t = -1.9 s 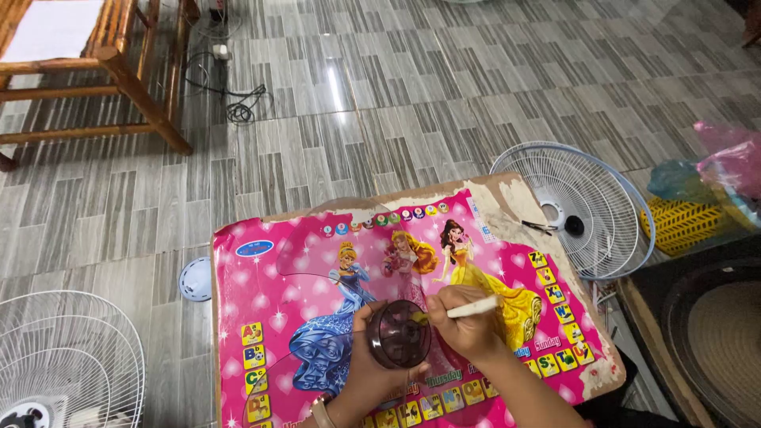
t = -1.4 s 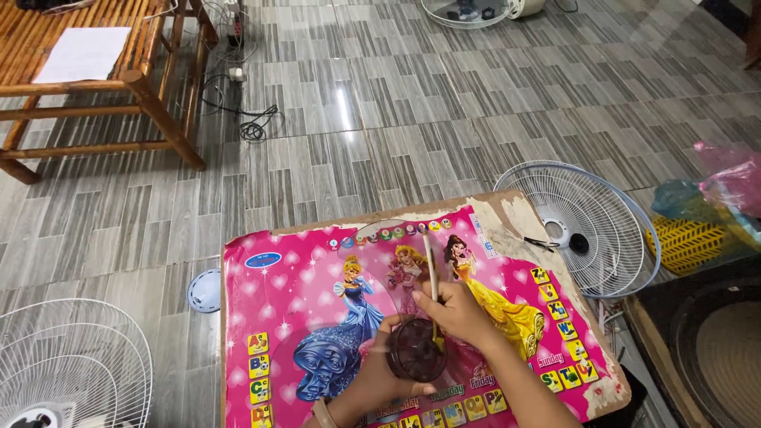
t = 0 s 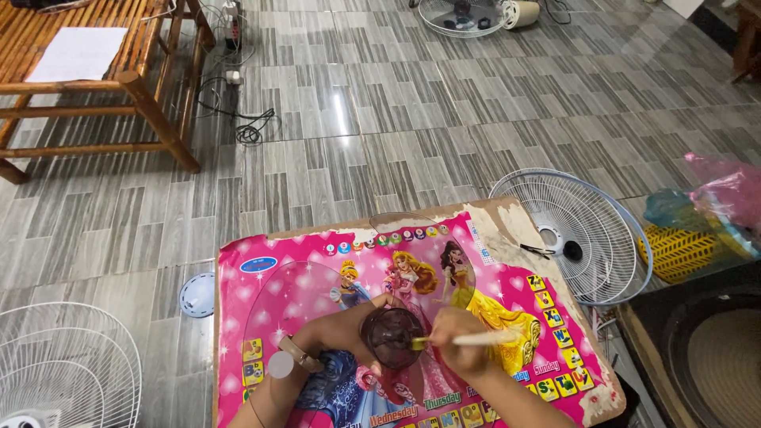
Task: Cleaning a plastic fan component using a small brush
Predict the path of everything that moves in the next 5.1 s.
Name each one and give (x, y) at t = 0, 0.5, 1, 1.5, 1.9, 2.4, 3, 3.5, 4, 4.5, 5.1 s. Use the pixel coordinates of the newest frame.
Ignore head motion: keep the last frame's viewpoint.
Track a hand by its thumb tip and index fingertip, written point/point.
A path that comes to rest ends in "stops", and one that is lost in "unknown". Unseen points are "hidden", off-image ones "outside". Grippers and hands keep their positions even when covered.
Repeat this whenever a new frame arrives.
translucent plastic fan blade: (394, 336) (394, 337) (393, 341) (388, 343) (382, 339) (376, 334) (378, 343) stops
white and yellow toothbrush: (464, 340) (450, 352) (463, 336) (457, 311) (434, 372) (460, 312) (465, 301) (456, 322) (439, 364) (461, 330) (438, 322)
left hand: (371, 373)/(404, 318) (372, 373)/(407, 321) (374, 377)/(406, 322) (362, 375)/(399, 325) (355, 373)/(386, 322) (346, 371)/(384, 321) (353, 379)/(393, 325) stops
right hand: (434, 333)/(441, 348) (421, 339)/(441, 354) (442, 328)/(442, 344) (448, 299)/(443, 327) (402, 361)/(413, 362) (437, 303)/(429, 321) (455, 284)/(441, 317) (439, 314)/(432, 344) (409, 362)/(409, 368) (437, 328)/(436, 343) (430, 306)/(429, 328)

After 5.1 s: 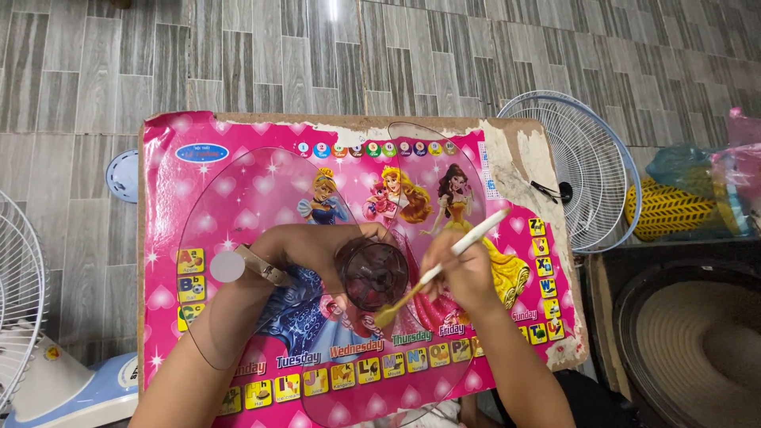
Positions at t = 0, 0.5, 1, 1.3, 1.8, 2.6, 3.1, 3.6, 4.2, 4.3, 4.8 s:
translucent plastic fan blade: (372, 273) (375, 272) (374, 273) (379, 271) (388, 272) (394, 289) (391, 280) (404, 293) stops
white and yellow toothbrush: (445, 262) (467, 249) (518, 234) (503, 242) (531, 269) (486, 281) (478, 266) (475, 253) (556, 237) (535, 238) (463, 236)
left hand: (344, 308)/(392, 254) (347, 310)/(395, 255) (346, 309)/(395, 254) (352, 310)/(398, 243) (408, 315)/(376, 234) (419, 331)/(374, 259) (414, 324)/(372, 251) (422, 337)/(392, 262) stops
right hand: (441, 244)/(431, 264) (467, 234)/(458, 252) (540, 206)/(514, 229) (517, 228)/(505, 231) (551, 255)/(534, 267) (447, 274)/(461, 280) (454, 251)/(471, 269) (454, 237)/(473, 260) (572, 217)/(552, 225) (540, 222)/(532, 226) (439, 246)/(450, 236)

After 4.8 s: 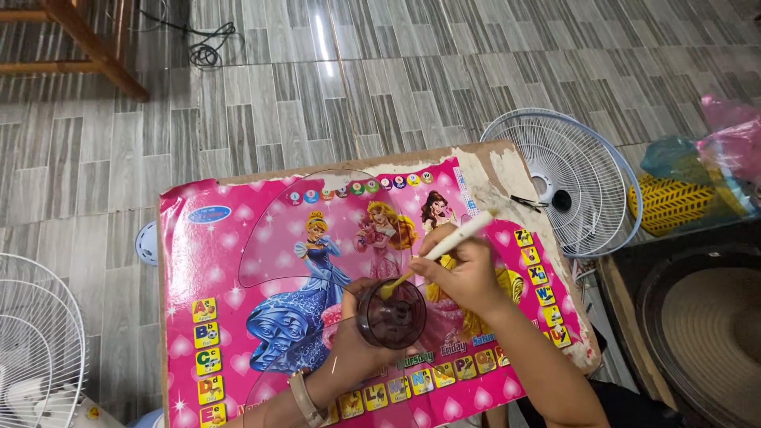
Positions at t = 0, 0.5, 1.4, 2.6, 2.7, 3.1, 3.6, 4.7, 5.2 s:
translucent plastic fan blade: (392, 313) (387, 306) (388, 305) (381, 298) (383, 302) (385, 305) (387, 307) stops
white and yellow toothbrush: (435, 252) (429, 261) (447, 240) (458, 235) (441, 241) (445, 249) (440, 251) (426, 277) (491, 250)
left hand: (415, 355)/(376, 283) (410, 345)/(370, 279) (407, 349)/(376, 278) (402, 339)/(368, 275) (404, 342)/(369, 276) (404, 346)/(370, 276) (406, 347)/(372, 277) (412, 357)/(384, 284) (411, 355)/(381, 279)
right hand: (415, 265)/(423, 254) (412, 256)/(421, 263) (430, 269)/(428, 255) (442, 252)/(431, 259) (423, 267)/(416, 271) (423, 270)/(419, 268) (417, 274)/(414, 278) (384, 300)/(393, 303) (467, 246)/(454, 246)

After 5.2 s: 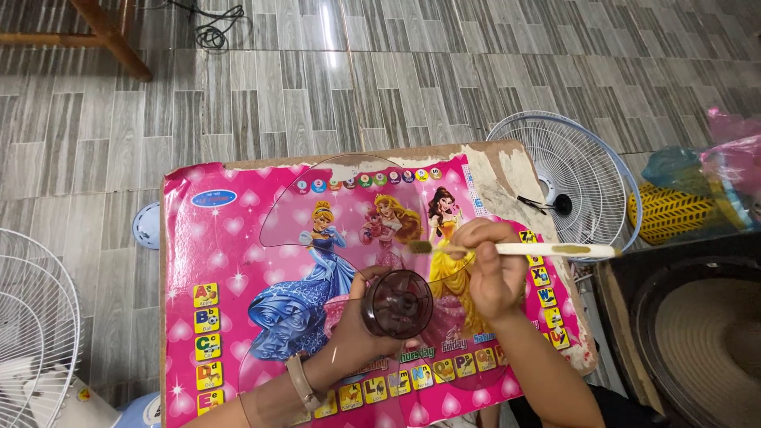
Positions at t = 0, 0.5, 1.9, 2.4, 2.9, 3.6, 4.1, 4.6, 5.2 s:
translucent plastic fan blade: (398, 303) (395, 307) (383, 294) (381, 295) (376, 297) (375, 291) (375, 277) (374, 278) (384, 283)
white and yellow toothbrush: (508, 248) (447, 294) (520, 261) (476, 271) (471, 333) (492, 245) (461, 265) (433, 261) (470, 281)
left hand: (417, 349)/(390, 272) (415, 352)/(390, 275) (404, 337)/(370, 263) (401, 328)/(360, 265) (400, 330)/(354, 267) (396, 326)/(354, 264) (396, 316)/(362, 248) (397, 318)/(365, 250) (396, 315)/(353, 247)
right hand: (484, 243)/(470, 242) (407, 292)/(415, 294) (477, 251)/(482, 257) (427, 260)/(451, 286) (420, 295)/(433, 307) (479, 248)/(485, 289) (436, 263)/(426, 281) (395, 284)/(404, 275) (424, 292)/(424, 289)

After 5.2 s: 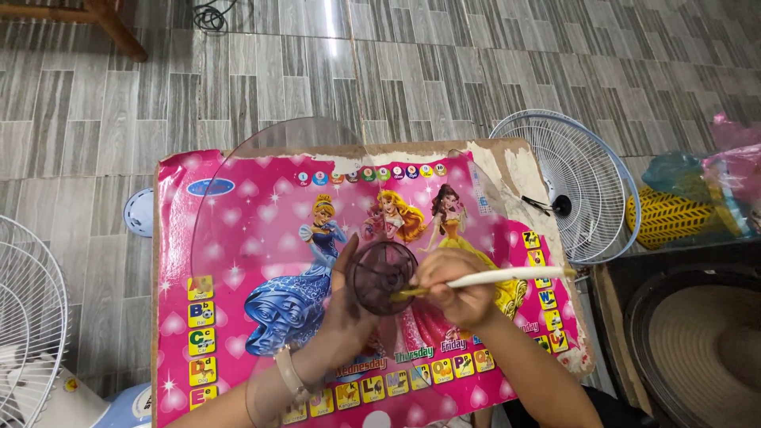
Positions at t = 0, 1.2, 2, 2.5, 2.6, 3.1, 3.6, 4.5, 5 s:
translucent plastic fan blade: (384, 277) (385, 305) (396, 309) (393, 306) (392, 308) (399, 330) (388, 317) (393, 326) (389, 318)
white and yellow toothbrush: (476, 279) (500, 301) (522, 278) (488, 335) (529, 335) (514, 322) (488, 378) (535, 370) (515, 394)
left hand: (395, 310)/(354, 240) (396, 359)/(382, 260) (406, 360)/(396, 271) (405, 355)/(391, 270) (405, 359)/(388, 271) (415, 386)/(405, 283) (404, 371)/(383, 273) (403, 381)/(393, 286) (408, 369)/(382, 278)
right hand: (428, 289)/(427, 286) (441, 316)/(443, 298) (473, 298)/(463, 305) (434, 324)/(443, 318) (471, 334)/(461, 313) (504, 333)/(481, 330) (469, 421)/(471, 366) (473, 376)/(465, 360) (482, 411)/(487, 381)

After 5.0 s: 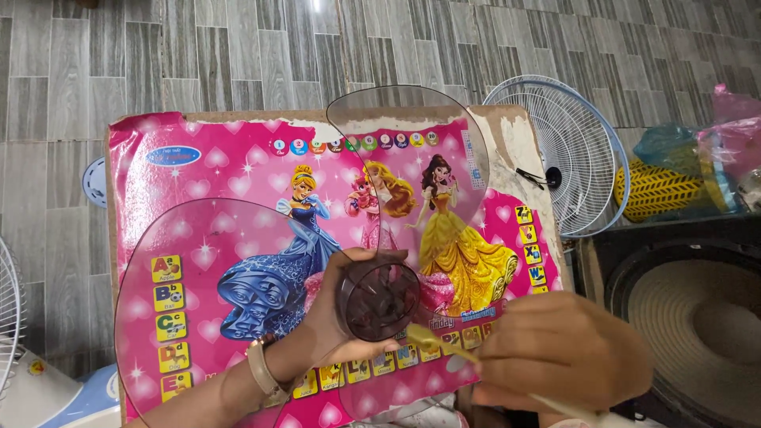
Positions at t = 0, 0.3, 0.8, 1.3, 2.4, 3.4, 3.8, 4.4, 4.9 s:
white and yellow toothbrush: (511, 380) (496, 375) (463, 359) (479, 369) (504, 379) (433, 353) (428, 352) (488, 381) (410, 376)
left hand: (398, 350)/(373, 257) (396, 350)/(371, 256) (393, 347)/(369, 257) (389, 346)/(367, 236) (396, 331)/(350, 254) (385, 345)/(367, 258) (392, 336)/(353, 257) (400, 339)/(366, 267) (402, 340)/(368, 266)
right hand: (475, 396)/(482, 367) (466, 383)/(464, 365) (472, 386)/(461, 367) (477, 412)/(478, 374) (455, 386)/(459, 361) (434, 377)/(430, 356) (423, 376)/(436, 368) (481, 417)/(495, 391) (405, 394)/(399, 372)

